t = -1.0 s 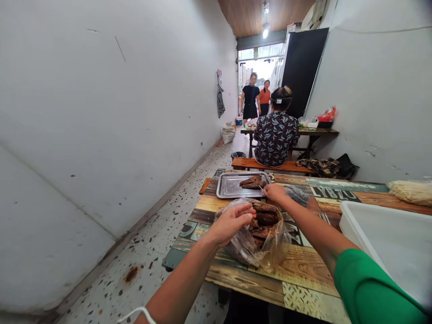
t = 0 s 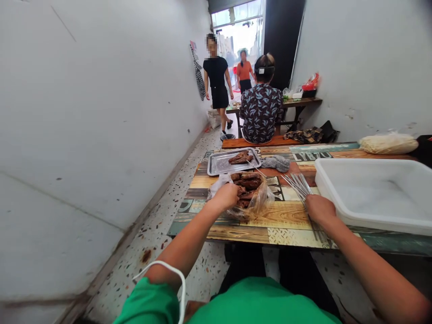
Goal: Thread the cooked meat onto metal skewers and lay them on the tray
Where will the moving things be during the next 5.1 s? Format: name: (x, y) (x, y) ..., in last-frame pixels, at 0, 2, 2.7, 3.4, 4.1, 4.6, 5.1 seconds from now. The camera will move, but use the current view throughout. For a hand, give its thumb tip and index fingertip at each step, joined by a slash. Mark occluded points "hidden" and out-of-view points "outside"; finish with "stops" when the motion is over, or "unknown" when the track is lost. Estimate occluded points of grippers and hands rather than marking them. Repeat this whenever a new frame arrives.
metal skewer: hidden hidden (286, 217) (303, 215) (299, 210) stops
left hand: (237, 198)/(240, 196) (247, 173)/(248, 173) (246, 173)/(248, 172) (249, 186)/(252, 183) (258, 203)/(263, 191) (265, 204)/(270, 192) (267, 206)/(272, 192)

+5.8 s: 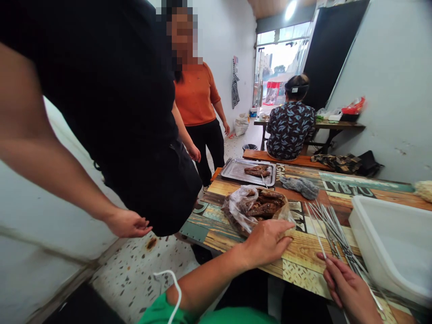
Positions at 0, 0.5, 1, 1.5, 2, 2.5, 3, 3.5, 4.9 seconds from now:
metal skewer: (323, 249) (323, 252) (324, 253) (324, 257) (323, 254) (315, 252) (302, 255) stops
left hand: (291, 241)/(298, 227) (292, 245)/(298, 231) (296, 250)/(302, 237) (274, 224)/(280, 219) (267, 214)/(266, 209) (266, 215)/(270, 209) (271, 201)/(267, 197) (268, 199)/(267, 194) (269, 199)/(272, 194)
right hand: (324, 258)/(316, 254) (324, 259)/(315, 256) (323, 258)/(315, 253) (324, 260)/(316, 255) (325, 259)/(315, 253) (317, 252)/(304, 247) (310, 267)/(296, 264) stops

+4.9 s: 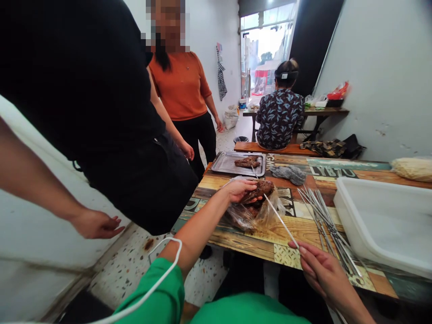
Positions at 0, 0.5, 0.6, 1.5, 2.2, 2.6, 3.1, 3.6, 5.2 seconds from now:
metal skewer: (292, 237) (291, 235) (291, 233) (286, 231) (287, 219) (297, 218) (294, 219) (297, 224) (293, 227)
large brown meat piece: (259, 190) (260, 188) (260, 188) (260, 188) (262, 188) (271, 199) stops
left hand: (259, 188)/(261, 183) (260, 188)/(262, 184) (260, 188)/(262, 184) (260, 188)/(262, 185) (258, 184)/(263, 182) (244, 194)/(250, 190) (248, 199)/(249, 202) (245, 204)/(247, 201) (254, 201)/(257, 184)
right hand: (299, 246)/(285, 243) (297, 244)/(285, 241) (296, 243)/(284, 240) (283, 231)/(277, 231) (284, 218)/(277, 217) (295, 219)/(289, 217) (293, 221)/(285, 218) (293, 224)/(286, 221) (292, 230)/(284, 228)

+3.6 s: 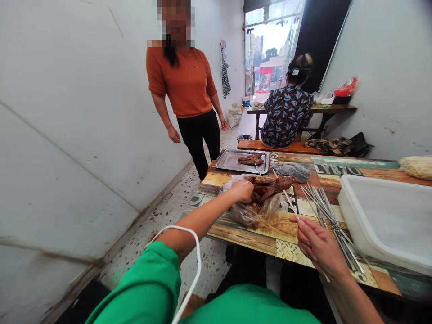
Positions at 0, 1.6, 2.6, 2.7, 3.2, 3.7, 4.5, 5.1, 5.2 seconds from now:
metal skewer: (299, 221) (296, 223) (297, 227) (298, 227) (299, 228) (304, 225) (306, 229) (303, 226) (303, 226)
thick brown meat piece: (261, 191) (258, 187) (252, 186) (251, 186) (251, 187) (250, 197) stops
left hand: (248, 201)/(250, 198) (257, 198)/(260, 181) unknown
right hand: (296, 220)/(288, 217) (295, 226)/(286, 224) (296, 229)/(290, 230) (296, 229)/(290, 231) (299, 228)/(292, 231) (304, 227)/(297, 228) stops

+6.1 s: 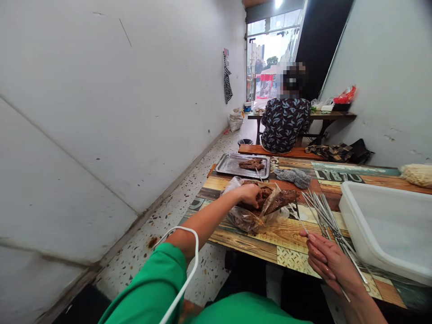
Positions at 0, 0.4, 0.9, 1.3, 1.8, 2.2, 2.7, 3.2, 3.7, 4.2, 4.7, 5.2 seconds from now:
slim brown meat piece: hidden (265, 190) (267, 187) (257, 183) (258, 181) (262, 193) (262, 190) (262, 190) (262, 190) (250, 184) (250, 178) (255, 189)
left hand: (255, 207)/(260, 201) (260, 197)/(267, 192) (262, 192)/(268, 186) (262, 183)/(259, 178) (257, 186)/(257, 179) (252, 199)/(256, 194) (259, 195)/(262, 189) (244, 196)/(253, 192) (243, 197)/(247, 193) (254, 180)/(254, 178) (251, 171)/(251, 170) (260, 192)/(264, 191)

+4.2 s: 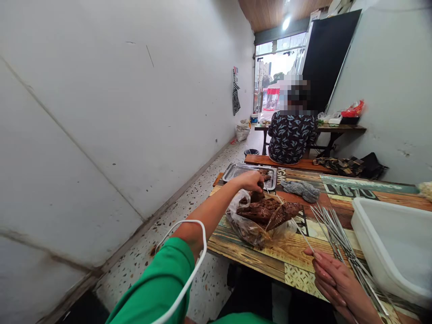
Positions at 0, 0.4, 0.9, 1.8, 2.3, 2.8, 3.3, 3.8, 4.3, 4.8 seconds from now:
slim brown meat piece: (257, 195) (257, 189) (261, 200) (259, 200) (256, 198) (257, 190) (260, 193) (267, 202) (267, 199) (261, 195)
left hand: (260, 191)/(261, 189) (258, 182)/(258, 181) (267, 204)/(271, 203) (255, 195)/(263, 197) (251, 198)/(255, 196) (261, 189)/(266, 186) (272, 190)/(274, 186) (261, 209)/(263, 203) (264, 202)/(267, 199) (264, 194)/(265, 191)

